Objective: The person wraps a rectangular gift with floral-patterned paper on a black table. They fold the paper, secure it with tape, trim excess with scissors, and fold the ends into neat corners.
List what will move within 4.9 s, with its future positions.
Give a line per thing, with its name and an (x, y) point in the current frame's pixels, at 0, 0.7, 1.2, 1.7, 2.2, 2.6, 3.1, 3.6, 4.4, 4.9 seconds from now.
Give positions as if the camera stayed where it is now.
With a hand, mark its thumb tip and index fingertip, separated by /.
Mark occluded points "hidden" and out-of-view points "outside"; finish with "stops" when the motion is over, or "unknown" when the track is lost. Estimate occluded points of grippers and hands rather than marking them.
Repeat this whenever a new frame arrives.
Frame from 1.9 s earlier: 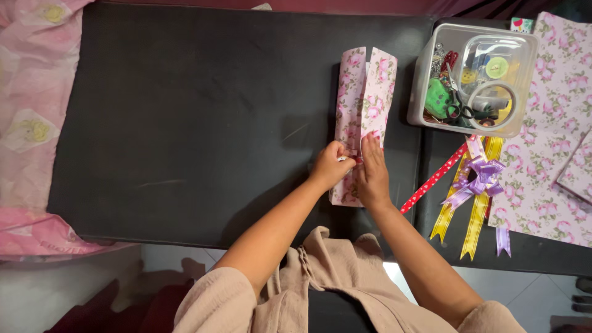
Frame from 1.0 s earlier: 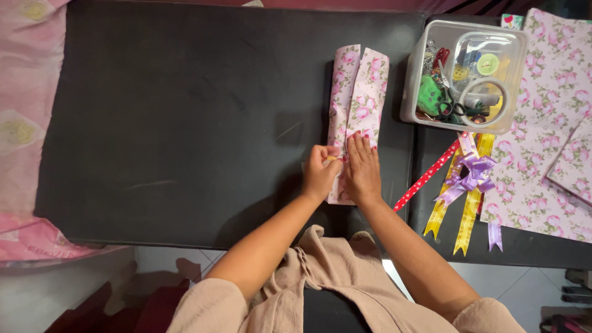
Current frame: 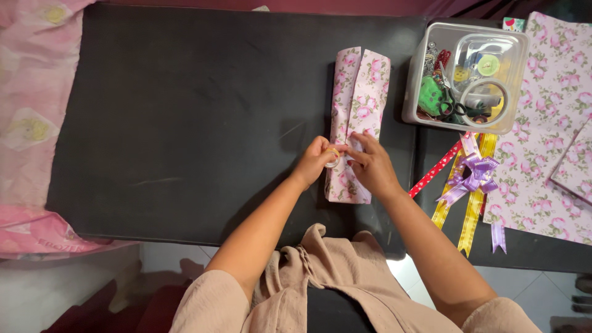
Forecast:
small roll of clear tape with yellow core: (332, 158) (328, 187) (328, 175) (329, 163) (329, 150) (341, 145) (349, 152) (352, 153) hidden hidden
left hand: (333, 155)/(327, 150) (336, 186)/(326, 176) (334, 182)/(338, 167) (336, 182)/(339, 169) (331, 149)/(324, 142) (343, 140)/(341, 133) (347, 153)/(348, 142) (352, 157)/(354, 145) (340, 162)/(344, 153) (340, 156)/(335, 157)
right hand: (356, 163)/(346, 149) (351, 163)/(362, 133) (355, 167)/(353, 144) (353, 166)/(348, 147) (352, 178)/(342, 149) (342, 176)/(333, 156) (378, 148)/(372, 145) (368, 145)/(366, 149) (357, 153)/(359, 158) (352, 152)/(357, 158)

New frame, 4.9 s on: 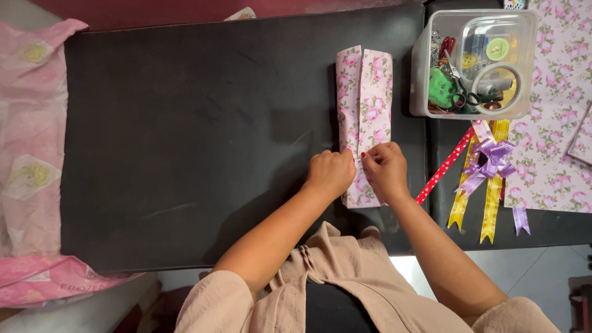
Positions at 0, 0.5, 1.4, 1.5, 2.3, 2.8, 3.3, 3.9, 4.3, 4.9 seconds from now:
left hand: (350, 160)/(345, 162) (349, 156)/(343, 159) (352, 159)/(341, 158) (351, 157)/(340, 158) (342, 159)/(334, 158) (343, 158)/(340, 159) stops
right hand: (363, 154)/(368, 160) (362, 155)/(368, 157) (363, 171)/(358, 156) (363, 173)/(358, 156) (362, 172)/(358, 157) (361, 174)/(356, 155) (361, 175)/(355, 154) (364, 175)/(355, 155) (366, 176)/(355, 157) (472, 94)/(473, 90)

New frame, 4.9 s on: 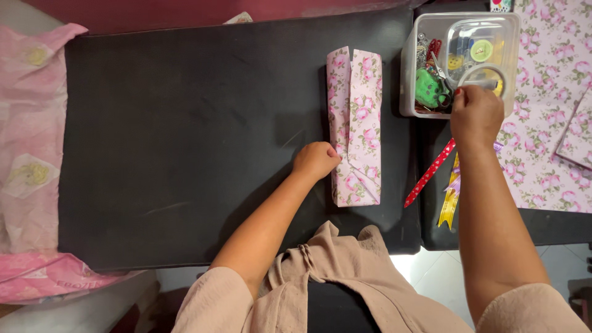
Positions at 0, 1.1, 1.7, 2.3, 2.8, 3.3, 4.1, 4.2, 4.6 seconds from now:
black-handled scissors: (448, 85) (444, 105) (351, 194) (347, 191) stops
left hand: (338, 160)/(333, 160) (336, 161)/(332, 160) (334, 158)/(331, 159) (335, 158)/(331, 159) (336, 156)/(329, 161) (340, 156)/(331, 161) (339, 153)/(334, 152) (340, 153)/(334, 153) (355, 158)/(334, 151)
right hand: (461, 93)/(462, 90) (436, 120)/(441, 104) (354, 213)/(354, 212) (344, 202)/(344, 202) (344, 204)/(344, 204) (343, 204)/(343, 205) (346, 205)/(346, 205) (346, 206)/(347, 207) (348, 204)/(351, 206)

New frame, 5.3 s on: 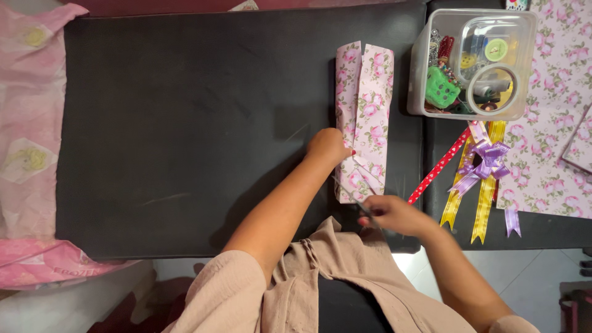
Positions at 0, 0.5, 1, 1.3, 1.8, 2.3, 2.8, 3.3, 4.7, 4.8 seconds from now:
black-handled scissors: (359, 205) (396, 131) (362, 133) (362, 132) (387, 121) (385, 125) (396, 118) (382, 111) (371, 106) (371, 105)
small roll of clear tape with yellow core: hidden hidden hidden hidden (349, 145) (355, 156) (345, 138) hidden hidden hidden
left hand: (351, 154)/(338, 147) (345, 156)/(339, 146) (345, 145)/(352, 132) (346, 144)/(348, 137) (356, 146)/(360, 134) (360, 157)/(363, 136) (358, 139)/(353, 133) (357, 130)/(346, 127) (350, 131)/(344, 126) (348, 130)/(343, 127)
right hand: (362, 222)/(367, 219) (387, 146)/(400, 124) (367, 148)/(373, 121) (359, 146)/(364, 120) (370, 139)/(375, 127) (369, 144)/(378, 130) (377, 129)/(391, 118) (373, 129)/(386, 118) (371, 132)/(381, 115) (372, 132)/(381, 115)

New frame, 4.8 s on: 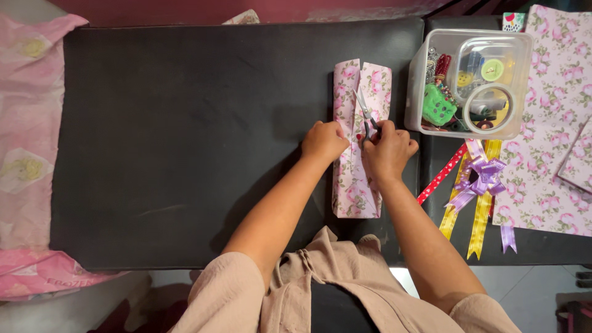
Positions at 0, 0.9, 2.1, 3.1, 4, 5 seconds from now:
black-handled scissors: (367, 117) (367, 175) (355, 168) (352, 182) (460, 91) (464, 94)
left hand: (344, 141)/(340, 137) (347, 139)/(340, 138) (345, 139)/(337, 139) (352, 143)/(337, 134) (338, 126)/(338, 130) (363, 147)/(363, 138)
right hand: (368, 143)/(377, 127) (365, 184)/(365, 193) (350, 182)/(354, 187) (350, 196)/(354, 199) (454, 114)/(469, 105) (367, 148)/(367, 147)

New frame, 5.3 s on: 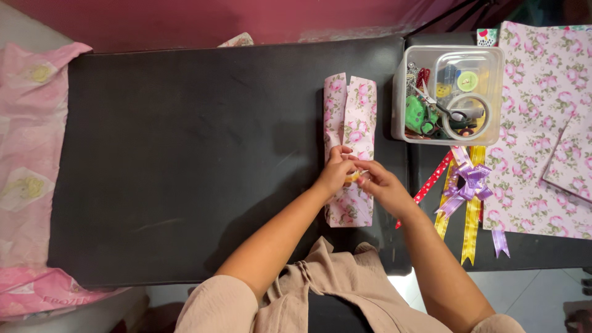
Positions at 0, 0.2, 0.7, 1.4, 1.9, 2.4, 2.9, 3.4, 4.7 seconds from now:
gift wrapped in pink floral paper: (349, 150) (349, 150) (349, 151) (349, 150) (321, 153) (327, 154) (303, 154) (304, 152) (305, 148)
small roll of clear tape with yellow core: (352, 176) (360, 178) (421, 120) stops
left hand: (352, 166)/(349, 152) (360, 169)/(357, 154) (357, 169)/(341, 145) (348, 181)/(324, 148) (311, 161)/(311, 140) (315, 187)/(307, 179) (305, 191)/(281, 168) (322, 228)/(294, 185) (308, 228)/(311, 204)
right hand: (360, 180)/(354, 166) (364, 183)/(361, 171) (415, 131)/(425, 123) (363, 165)/(376, 155) (330, 191)/(327, 184) (332, 135)/(332, 128) (332, 190)/(330, 169) (330, 201)/(324, 177) (334, 205)/(330, 198)

